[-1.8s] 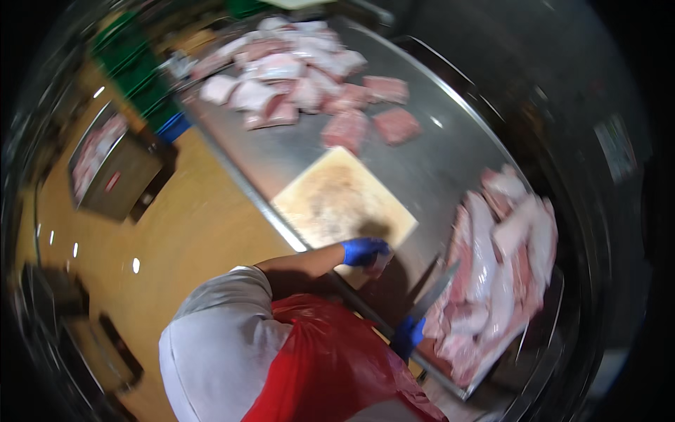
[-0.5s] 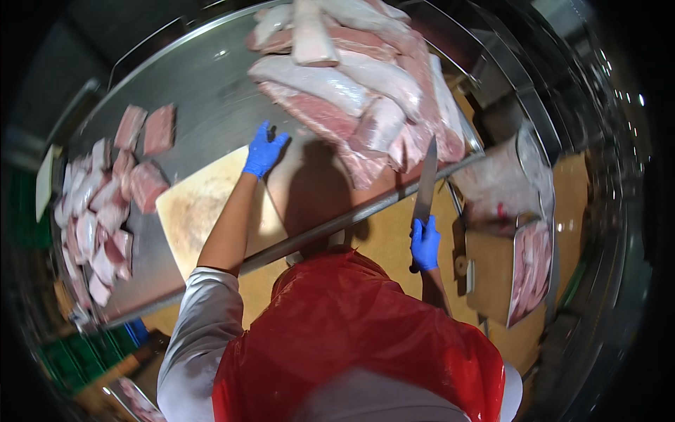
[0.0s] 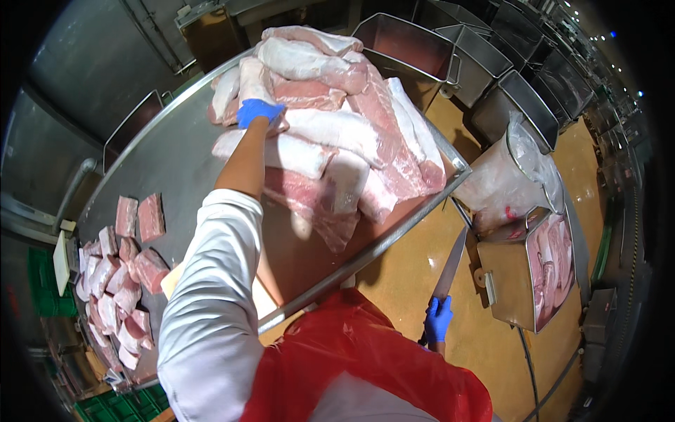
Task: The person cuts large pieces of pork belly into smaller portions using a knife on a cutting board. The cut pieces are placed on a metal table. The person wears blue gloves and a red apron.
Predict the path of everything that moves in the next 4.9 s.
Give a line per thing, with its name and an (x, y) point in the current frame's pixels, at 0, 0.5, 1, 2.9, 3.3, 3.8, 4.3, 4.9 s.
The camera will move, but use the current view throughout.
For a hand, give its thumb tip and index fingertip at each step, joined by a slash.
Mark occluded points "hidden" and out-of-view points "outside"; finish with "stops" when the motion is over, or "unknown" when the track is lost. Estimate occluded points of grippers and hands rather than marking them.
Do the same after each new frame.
large butcher knife: (446, 276) (448, 265) (375, 218) (277, 272) (281, 256) (264, 271) (218, 310) (222, 311)
fat-covered pork loin: (255, 87) (247, 110) (202, 246) (210, 268) (208, 259) (221, 298) (219, 306) (218, 297)
left hand: (285, 108)/(245, 103) (255, 131)/(242, 135) (212, 280)/(188, 265) (124, 312)/(103, 316) (223, 278)/(198, 271) (244, 324)/(206, 309) (227, 342)/(212, 339) (245, 323)/(211, 323)
right hand: (435, 298)/(437, 302) (440, 288)/(441, 291) (383, 248)/(388, 247) (307, 287)/(308, 279) (306, 279)/(310, 272) (297, 282)/(298, 274) (250, 310)/(249, 303) (256, 314)/(254, 307)

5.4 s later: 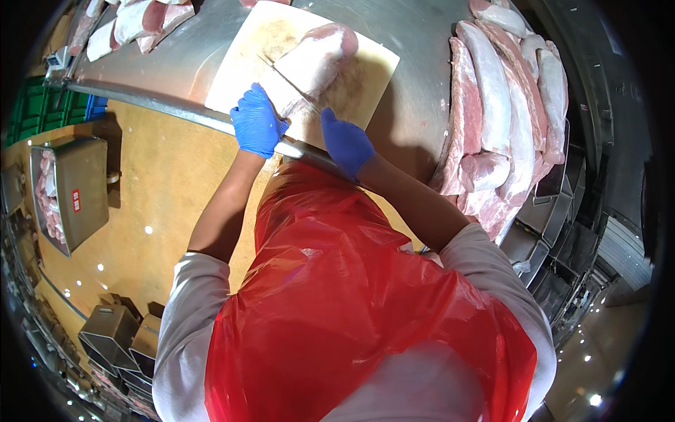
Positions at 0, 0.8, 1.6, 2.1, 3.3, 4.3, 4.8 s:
large butcher knife: (296, 89) (327, 120) (379, 91) (434, 141) (430, 169) (452, 264) (444, 256)
fat-covered pork loin: (311, 70) (312, 66) (312, 66) (328, 51) hidden hidden hidden
left hand: (284, 120)/(259, 93) (248, 97)/(233, 86) (24, 190)/(35, 179) (339, 73)/(315, 26) (367, 33)/(355, 20) (479, 132)/(502, 140) (500, 101)/(506, 90)
right hand: (329, 131)/(331, 124) (365, 154)/(363, 147) (386, 126)/(391, 118) (424, 163)/(427, 164) (411, 197)/(415, 193) (434, 264)/(430, 265) (426, 259)/(422, 261)

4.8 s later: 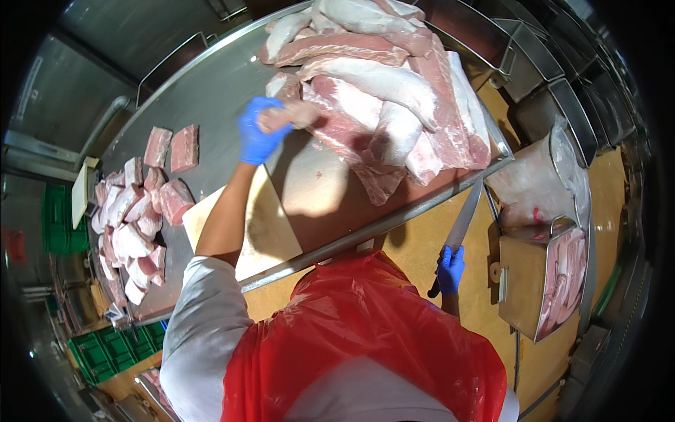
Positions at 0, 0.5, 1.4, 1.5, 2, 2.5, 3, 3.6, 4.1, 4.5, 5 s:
large butcher knife: (461, 227) (437, 174) (252, 222) (235, 232) (239, 232) (218, 233) (316, 250) (285, 213) (260, 194) (277, 200) (322, 196)
long fat-covered pork loin: (287, 105) (193, 186) (228, 238) (227, 239) (228, 244) (231, 235) (234, 216) (234, 216) (241, 207) (241, 207) (177, 240)
left hand: (289, 119)/(281, 108) (172, 130)/(173, 125) (240, 282)/(206, 274) (233, 283)/(203, 273) (246, 268)/(210, 253) (237, 263)/(213, 249) (199, 263)/(197, 256) (213, 221)/(195, 213) (258, 218)/(227, 203) (249, 220)/(225, 208) (149, 241)/(158, 226)
right hand: (447, 246)/(447, 250) (429, 202)/(431, 202) (284, 245)/(278, 235) (265, 251)/(262, 243) (269, 252)/(268, 245) (249, 248)/(242, 239) (345, 261)/(346, 255) (311, 233)/(315, 227) (283, 199)/(285, 196) (301, 209)/(305, 206) (348, 222)/(353, 212)

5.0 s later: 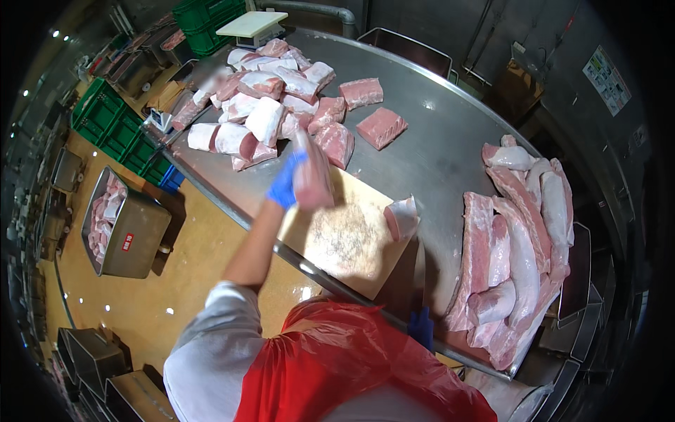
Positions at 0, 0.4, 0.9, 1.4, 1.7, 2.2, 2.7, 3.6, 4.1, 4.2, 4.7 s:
large butcher knife: (420, 281) (431, 274) (432, 275) (389, 227) (374, 234) (471, 315) (454, 401) (476, 341) (425, 280) (421, 256) (392, 232)
long fat-covered pork loin: (312, 174) (265, 57) hidden hidden hidden hidden hidden hidden hidden hidden hidden
tapered pork end piece: (402, 217) (402, 217) (381, 219) (151, 206) (65, 234) hidden hidden hidden hidden hidden hidden
long pink pork loin: (475, 258) (475, 258) (475, 258) (475, 258) (475, 258) (475, 258) (474, 267) (407, 202) (358, 233) stops
left hand: (303, 149)/(318, 148) (385, 177)/(384, 162) (392, 226)/(392, 212) (140, 200)/(149, 196) (162, 200)/(166, 202) (396, 226)/(399, 217) (460, 279)/(457, 279) (391, 189)/(394, 184) (306, 236)/(298, 206) (306, 230)/(294, 203) (305, 242)/(296, 206)
right hand: (414, 314)/(421, 311) (419, 307)/(426, 303) (424, 306)/(425, 309) (397, 256)/(403, 255) (380, 259)/(386, 260) (448, 336)/(452, 337) (437, 403)/(433, 405) (455, 359)/(453, 360) (410, 303)/(411, 303) (407, 282)/(407, 282) (382, 263)/(389, 257)

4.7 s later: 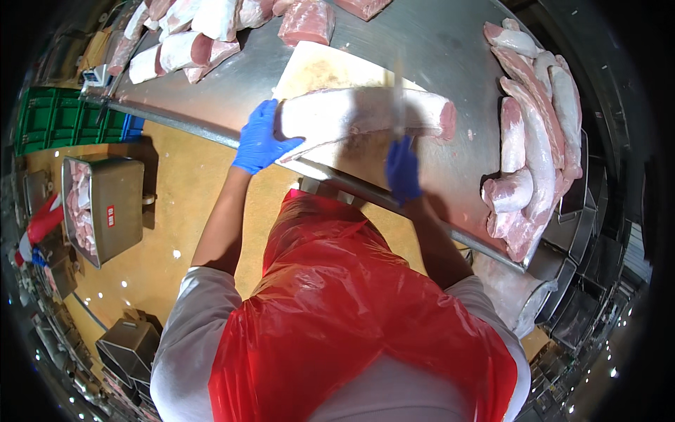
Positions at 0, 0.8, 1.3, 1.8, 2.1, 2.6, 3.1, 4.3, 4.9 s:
large butcher knife: (399, 111) (351, 118) (374, 194) (404, 157) (406, 146) (395, 85) (414, 205) (444, 203) (427, 169)
long pink pork loin: (361, 116) (358, 113) (388, 108) (388, 108) (413, 114) (431, 110) (431, 110) (417, 118) (114, 22)
cut pork loin portion: hidden hidden (266, 94) outside hidden hidden hidden hidden hidden
cut pork loin portion: hidden hidden hidden hidden hidden (365, 102) (316, 80) hidden hidden
left hand: (298, 139)/(276, 99) (328, 142)/(319, 89) (268, 84)/(268, 75) outside (379, 130)/(378, 80) (367, 117)/(376, 80) (313, 74)/(323, 70) (415, 125)/(410, 105) (154, 31)/(176, 15)
right hand: (392, 147)/(399, 140) (359, 166)/(361, 158) (390, 237)/(395, 228) (403, 199)/(408, 200) (403, 192)/(408, 188) (398, 128)/(398, 123) (405, 242)/(410, 242) (426, 229)/(425, 229) (418, 197)/(420, 200)

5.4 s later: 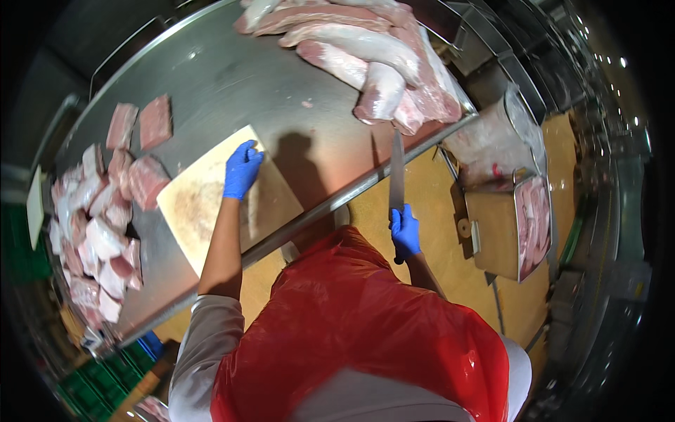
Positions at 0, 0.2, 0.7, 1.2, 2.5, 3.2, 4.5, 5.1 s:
large butcher knife: (397, 185) (433, 189) (470, 179) (459, 176) (244, 182) (246, 188) (321, 151) (275, 188)
long tapered white pork loin: (359, 44) (359, 44) (361, 49) (368, 46) (217, 174) (219, 169) (231, 131) (218, 185)
left hand: (261, 152)/(256, 142) (341, 122)/(330, 103) (417, 57)/(388, 73) (392, 63)/(393, 61) (217, 234)/(187, 220) (233, 216)/(199, 207) (246, 153)/(207, 140) (242, 230)/(194, 219)
right hand: (394, 211)/(397, 214) (425, 213)/(425, 216) (461, 196)/(459, 200) (453, 198)/(452, 202) (275, 199)/(277, 191) (273, 192)/(281, 193) (337, 181)/(342, 179) (312, 205)/(314, 199)

